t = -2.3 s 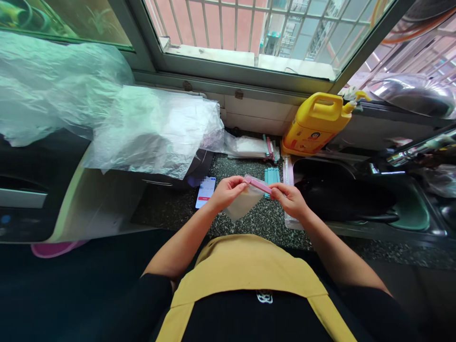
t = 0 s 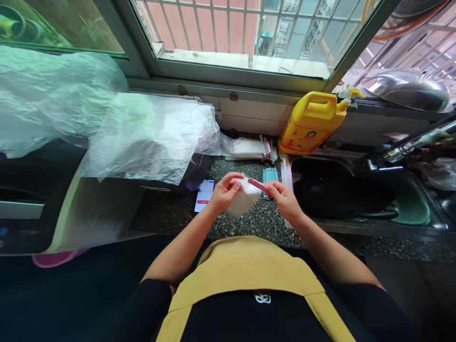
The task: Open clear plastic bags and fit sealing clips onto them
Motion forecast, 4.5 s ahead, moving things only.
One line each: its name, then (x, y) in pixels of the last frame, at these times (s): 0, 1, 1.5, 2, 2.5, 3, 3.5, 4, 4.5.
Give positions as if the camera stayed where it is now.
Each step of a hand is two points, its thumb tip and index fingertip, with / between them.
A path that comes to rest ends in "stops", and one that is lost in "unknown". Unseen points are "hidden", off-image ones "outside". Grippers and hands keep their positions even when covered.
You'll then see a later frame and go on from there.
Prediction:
pink sealing clip: (259, 185) (252, 190) stops
small clear plastic bag: (244, 198) (242, 206) stops
left hand: (243, 184)/(244, 179) (246, 182)/(248, 194) stops
right hand: (266, 184)/(264, 191) (259, 194)/(258, 189) (259, 194)/(256, 192) stops

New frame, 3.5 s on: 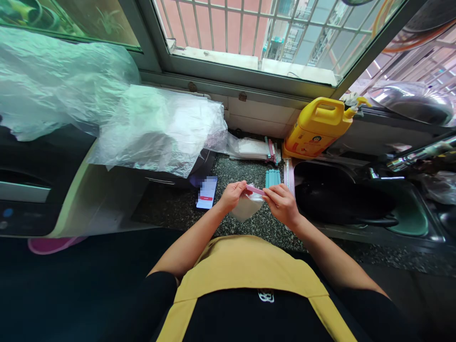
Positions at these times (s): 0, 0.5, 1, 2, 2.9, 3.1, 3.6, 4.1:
pink sealing clip: (255, 190) (255, 191) (255, 192) (253, 191) (254, 188) (255, 188) (257, 188) (265, 189)
left hand: (249, 180)/(249, 192) (248, 179)/(250, 193) (247, 182)/(250, 194) (244, 181)/(247, 192) (243, 176)/(245, 188) (242, 176)/(245, 187) (241, 175)/(244, 187) (239, 172)/(242, 185)
right hand: (264, 195)/(259, 192) (264, 196)/(258, 193) (264, 196)/(260, 194) (262, 195)/(257, 191) (265, 194)/(260, 187) (265, 193)/(261, 187) (269, 193)/(265, 187) (274, 194)/(272, 188)

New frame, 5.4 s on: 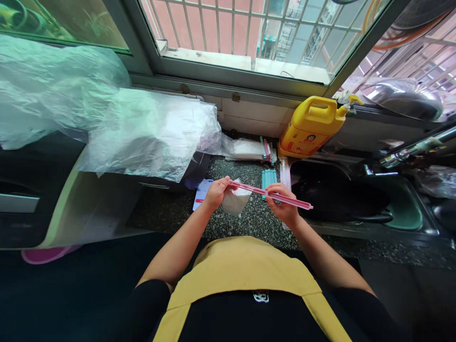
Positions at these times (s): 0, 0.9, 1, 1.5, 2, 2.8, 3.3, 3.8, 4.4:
pink sealing clip: (268, 194) (267, 189) (267, 189) (261, 191) (265, 189) (270, 186) (282, 179) (272, 183) (267, 184)
small clear plastic bag: (236, 199) (245, 194) (245, 194) (248, 198) (255, 194) (248, 193) stops
left hand: (230, 176)/(234, 187) (239, 190)/(246, 189) (240, 189)/(246, 186) (241, 193)/(239, 179) (230, 186)/(231, 180) (249, 184)/(249, 183) (246, 180)/(241, 184) (250, 180)/(243, 184) (246, 178)/(241, 179)
right hand: (266, 196)/(267, 195) (265, 190)/(264, 189) (264, 190)/(264, 188) (258, 191)/(258, 190) (262, 190)/(262, 190) (267, 187)/(266, 186) (278, 179)/(278, 178) (269, 184)/(269, 182) (266, 186)/(266, 185)

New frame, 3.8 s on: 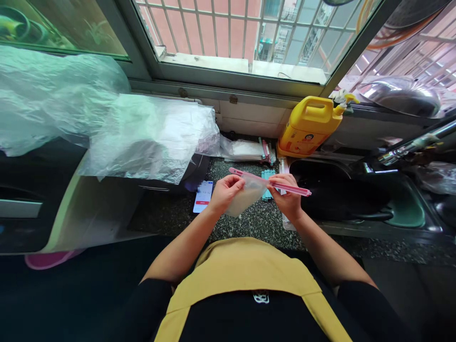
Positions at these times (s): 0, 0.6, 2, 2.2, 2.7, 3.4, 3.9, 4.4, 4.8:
pink sealing clip: (270, 183) (266, 184) (262, 187) (262, 187) (262, 185) (256, 188) (253, 188) stops
right hand: (268, 185)/(267, 182) (265, 186)/(265, 185) (264, 194)/(257, 189) (263, 192)/(257, 187) (267, 195)/(260, 186) (262, 191)/(259, 178) (261, 193)/(259, 187) (262, 189)/(263, 187) (265, 185)/(266, 187)

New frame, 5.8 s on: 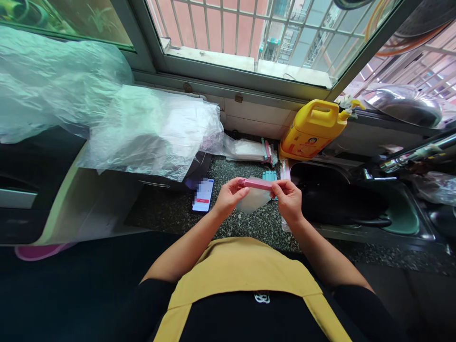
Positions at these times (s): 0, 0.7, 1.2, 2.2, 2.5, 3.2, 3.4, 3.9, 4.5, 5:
left hand: (250, 189)/(248, 184) (255, 183)/(250, 182) (261, 187)/(254, 188) (256, 186)/(251, 190) stops
right hand: (272, 183)/(271, 187) (270, 188)/(271, 188) (259, 199)/(261, 202) (250, 198)/(252, 203) (250, 198)/(253, 204) (251, 198)/(253, 204) (251, 198)/(254, 204) (251, 198)/(254, 204) (252, 197)/(254, 202) (260, 189)/(261, 192)

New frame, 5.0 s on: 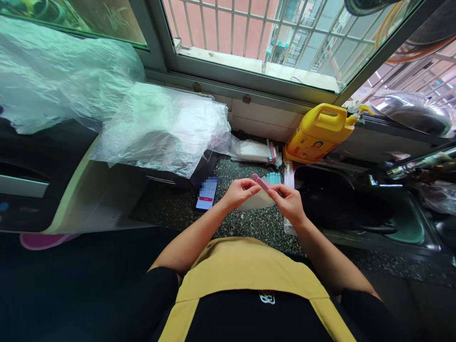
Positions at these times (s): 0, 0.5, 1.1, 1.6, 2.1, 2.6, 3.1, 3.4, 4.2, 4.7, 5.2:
pink sealing clip: (263, 185) (265, 177) (259, 174) (271, 163) (274, 162) (276, 153) (293, 147) (279, 151) (272, 156) hidden hidden
small clear plastic bag: (257, 198) (255, 189) (252, 188) (263, 175) (264, 177) (269, 164) (274, 147) (265, 143) (257, 146) (254, 139) (254, 139)
left hand: (264, 187)/(257, 192) (241, 191)/(237, 198) (235, 195)/(234, 197) (245, 188)/(244, 179) (250, 194)/(247, 195) (252, 169)/(251, 156) (254, 156)/(250, 159) (248, 147)/(246, 150) (242, 150)/(240, 149) (256, 163)/(254, 165) (166, 134)/(166, 136)
right hand: (266, 190)/(266, 193) (268, 180)/(268, 184) (262, 178)/(262, 182) (274, 169)/(273, 172) (278, 168)/(277, 171) (281, 158)/(280, 163) (289, 147)/(290, 148) (277, 149)/(279, 149) (273, 153)/(273, 154) (259, 138)/(257, 138) (202, 144)/(201, 138)

